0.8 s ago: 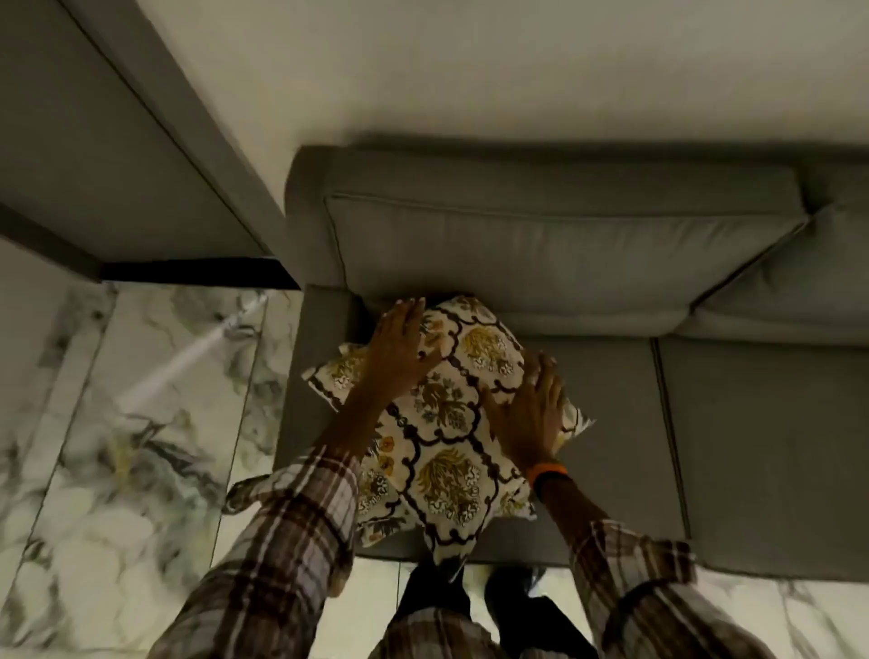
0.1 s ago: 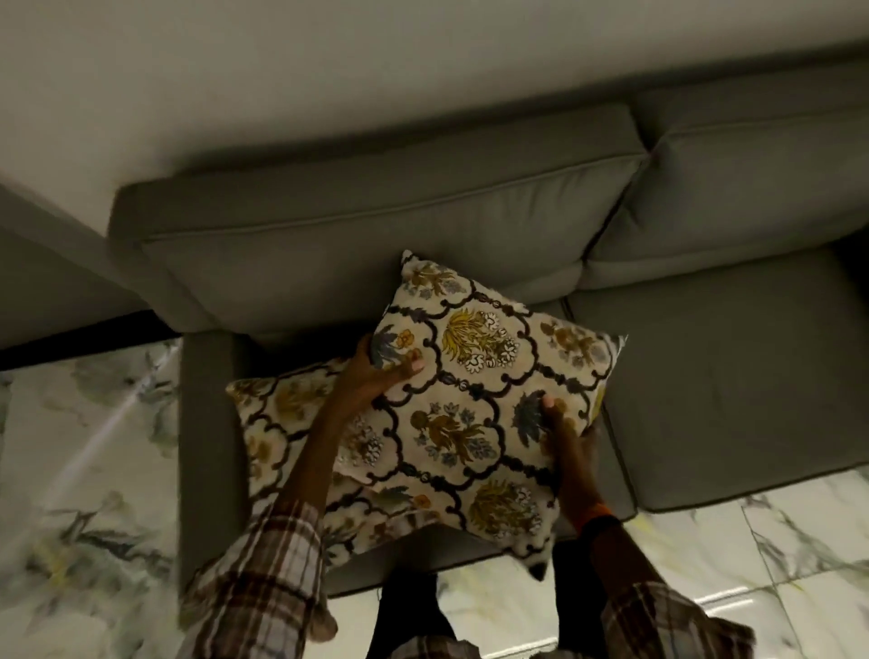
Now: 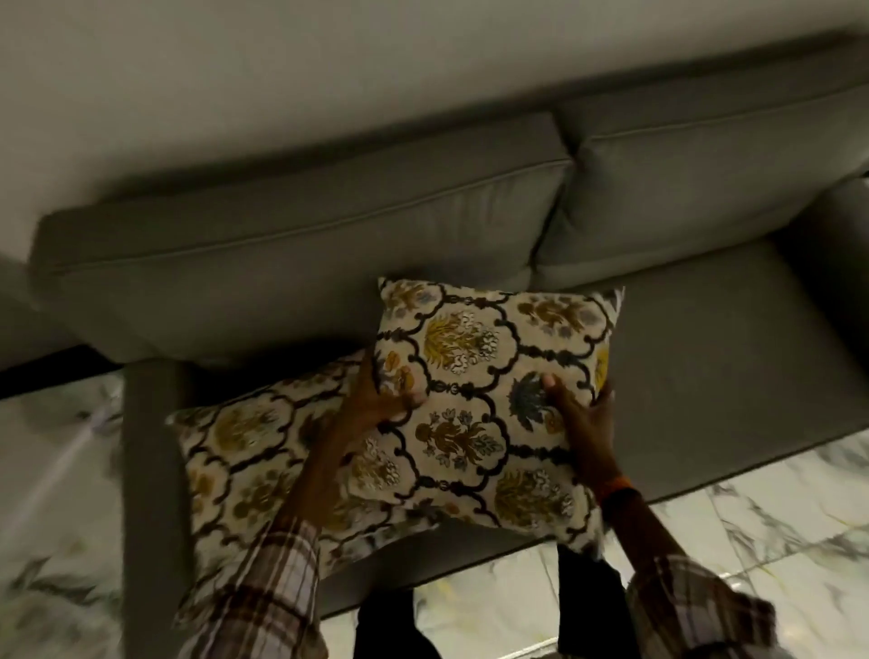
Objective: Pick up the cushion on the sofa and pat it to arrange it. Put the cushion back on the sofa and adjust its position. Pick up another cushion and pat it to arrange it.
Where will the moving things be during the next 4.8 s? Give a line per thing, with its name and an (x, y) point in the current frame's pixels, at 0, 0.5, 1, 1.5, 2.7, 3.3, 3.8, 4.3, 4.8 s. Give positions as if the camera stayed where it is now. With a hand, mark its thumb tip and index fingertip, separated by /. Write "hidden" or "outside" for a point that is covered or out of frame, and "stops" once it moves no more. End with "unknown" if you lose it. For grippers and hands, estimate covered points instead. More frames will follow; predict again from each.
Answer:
floral patterned cushion: (482, 405) (791, 290) outside (846, 220) hidden hidden (770, 261) stops
floral patterned cushion: (278, 476) (278, 476) (278, 476) (278, 476) (278, 476) (310, 465) (503, 343) (552, 291) (554, 292)
left hand: (425, 395)/(376, 352) (719, 311)/(652, 267) (825, 252)/(762, 217) (774, 285)/(765, 256) (421, 383)/(382, 353) (239, 454)/(189, 475) (471, 362)/(416, 297) (546, 338)/(507, 305) (542, 342)/(496, 311)
right hand: (542, 379)/(576, 362) (734, 285)/(723, 251) (842, 221)/(850, 185) (847, 243)/outside (446, 381)/(469, 348) (348, 436)/(353, 416) (532, 334)/(528, 307) (606, 299)/(637, 264) (585, 322)/(613, 291)

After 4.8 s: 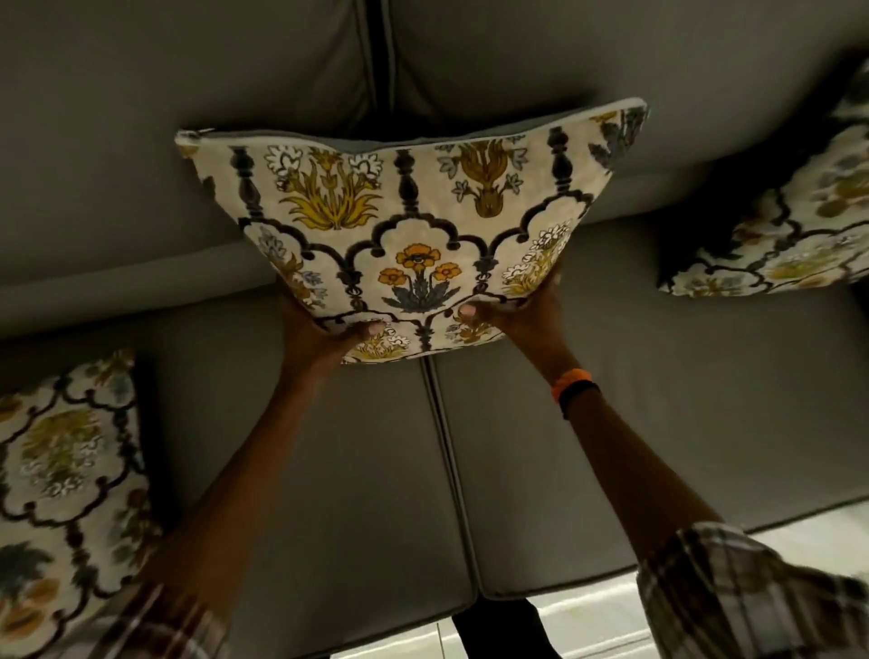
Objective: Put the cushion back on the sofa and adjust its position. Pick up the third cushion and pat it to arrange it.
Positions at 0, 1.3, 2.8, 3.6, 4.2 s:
floral patterned cushion: (414, 245) (25, 397) (25, 397) (401, 254) (439, 242)
floral patterned cushion: (65, 496) (16, 347) outside outside hidden
left hand: (385, 333)/(318, 273) outside (93, 515)/(41, 459) (375, 328)/(312, 282) (648, 388)/(625, 335)
right hand: (457, 305)/(529, 251) outside (127, 479)/(125, 431) (446, 317)/(499, 237) (666, 329)/(741, 274)

